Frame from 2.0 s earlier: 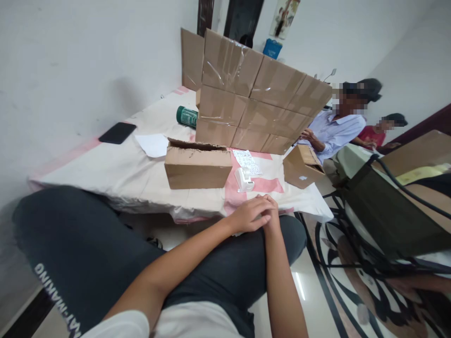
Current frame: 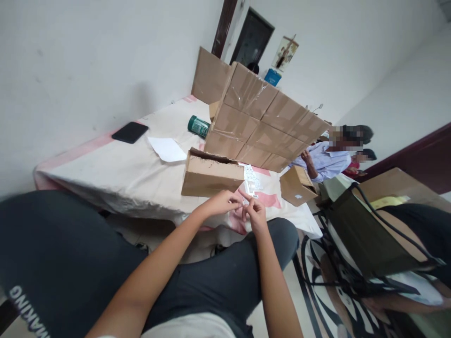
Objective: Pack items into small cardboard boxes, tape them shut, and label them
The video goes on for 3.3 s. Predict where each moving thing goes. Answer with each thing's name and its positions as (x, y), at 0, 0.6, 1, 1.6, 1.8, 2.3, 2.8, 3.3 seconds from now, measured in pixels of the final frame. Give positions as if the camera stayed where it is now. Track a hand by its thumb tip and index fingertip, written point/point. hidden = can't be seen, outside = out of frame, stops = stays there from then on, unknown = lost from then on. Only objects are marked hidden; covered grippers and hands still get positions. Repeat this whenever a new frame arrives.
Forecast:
strip of clear tape: (245, 205) (236, 201) (241, 205) (222, 169) (217, 173) (216, 167) (210, 161) (216, 161)
left hand: (241, 207)/(241, 211) (233, 200)/(228, 206) (236, 205)/(230, 212) (221, 176)/(210, 175) (219, 174)/(210, 169) (216, 172)/(207, 163) (215, 158)/(206, 152) (213, 195)/(218, 174)
right hand: (245, 203)/(253, 213) (236, 203)/(241, 212) (241, 203)/(243, 213) (227, 172)/(223, 164) stops

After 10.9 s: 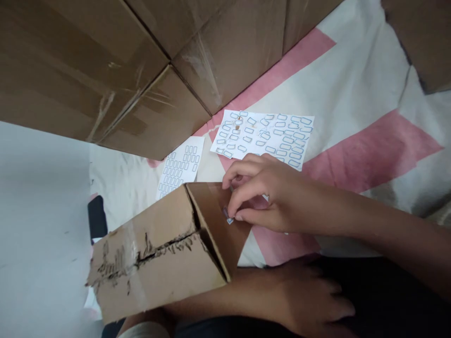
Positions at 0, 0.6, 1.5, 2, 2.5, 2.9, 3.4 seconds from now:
long cardboard box with torn flaps: (169, 249) (169, 249) (169, 249) (163, 238) (163, 234) (164, 234) (161, 231)
small white label sticker: (230, 219) (229, 218) (222, 222) (220, 225) stops
left hand: outside/(338, 314) outside/(348, 314) outside (201, 232)/(212, 190) (206, 232)/(215, 195) (207, 230)/(215, 194) (216, 237)/(219, 197)
right hand: (239, 212)/(233, 222) (231, 212)/(232, 216) (238, 214)/(229, 218) (227, 229)/(220, 226) (225, 222)/(223, 228) (222, 227)/(224, 232) (218, 227)/(222, 219)

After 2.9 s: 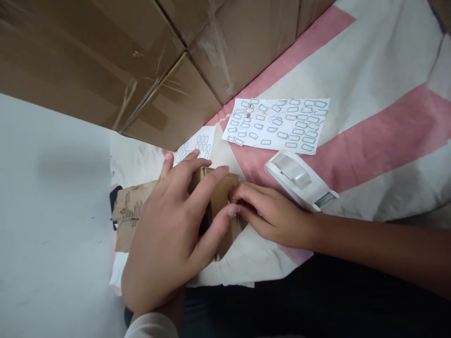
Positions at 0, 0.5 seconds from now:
left hand: (223, 204)/(230, 172) (233, 209)/(234, 174)
right hand: (236, 206)/(237, 212) (232, 206)/(235, 200)

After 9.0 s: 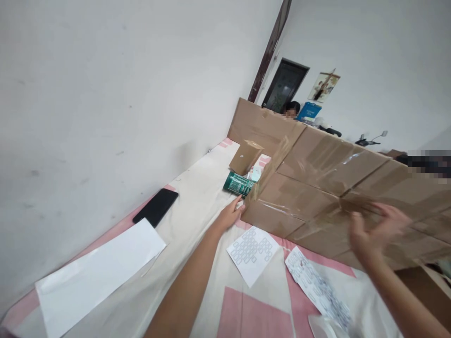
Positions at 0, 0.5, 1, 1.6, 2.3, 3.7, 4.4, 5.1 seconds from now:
small cardboard box with open flaps: (245, 157) (243, 157) (206, 164) (203, 169) (203, 169) (257, 306) outside outside
green canister: (239, 185) (239, 185) (239, 185) (239, 185) (228, 185) outside outside hidden
large taped cardboard divider: (342, 197) (323, 186) stops
left hand: (243, 206)/(241, 196) (226, 189)/(230, 188) (219, 187)/(218, 184) (208, 181)/(184, 179) (213, 189)/(186, 176) outside/(240, 311) outside outside
right hand: (332, 209)/(342, 196) (229, 152)/(239, 143) (205, 158)/(210, 151) (208, 182)/(209, 175) (214, 191)/(218, 173) unknown

